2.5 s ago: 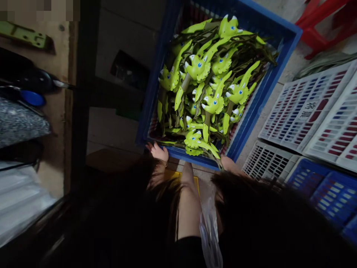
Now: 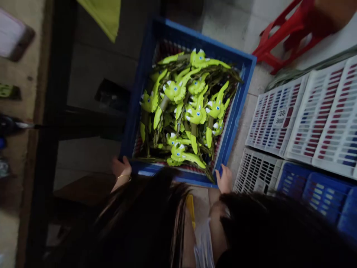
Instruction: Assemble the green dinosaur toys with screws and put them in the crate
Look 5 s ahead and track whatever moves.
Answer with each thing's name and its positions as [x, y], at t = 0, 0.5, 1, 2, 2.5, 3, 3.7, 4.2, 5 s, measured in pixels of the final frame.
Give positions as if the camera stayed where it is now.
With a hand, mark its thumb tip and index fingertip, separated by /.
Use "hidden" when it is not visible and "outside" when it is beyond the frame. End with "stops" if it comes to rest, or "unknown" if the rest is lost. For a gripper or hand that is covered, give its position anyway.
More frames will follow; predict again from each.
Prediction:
blue crate of green dinosaur toys: [187, 104] [185, 120] [196, 102] [206, 96] [207, 114] [225, 115] outside hidden hidden

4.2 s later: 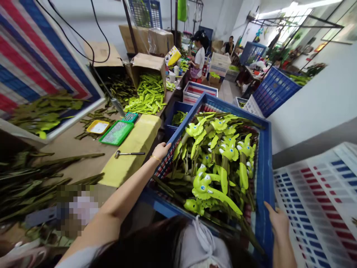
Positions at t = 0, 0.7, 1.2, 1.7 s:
blue crate of green dinosaur toys: [215, 167] [228, 115] [233, 120] [241, 119]
left hand: [172, 144]/[168, 149] [202, 106]/[200, 109] [210, 112]/[207, 116] [222, 111]/[218, 114]
right hand: [265, 201]/[269, 209] [264, 132]/[261, 139] [268, 134]/[265, 139] [268, 131]/[267, 134]

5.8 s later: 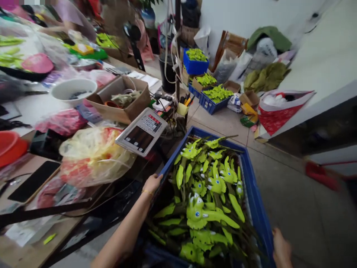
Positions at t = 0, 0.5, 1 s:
blue crate of green dinosaur toys: [208, 205] [204, 191] hidden
left hand: [162, 176]/[160, 182] [162, 189]/[160, 194] [200, 168]/[194, 163]
right hand: [276, 227]/[269, 224] [246, 223]/[245, 234] unknown

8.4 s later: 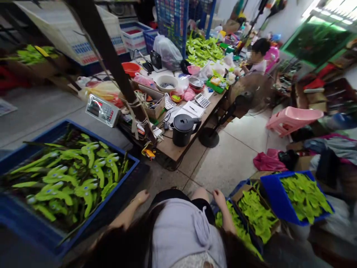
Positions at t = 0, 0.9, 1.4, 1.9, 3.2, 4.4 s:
black pen: hidden [192, 117] [189, 123] [192, 115] [198, 106] [197, 107]

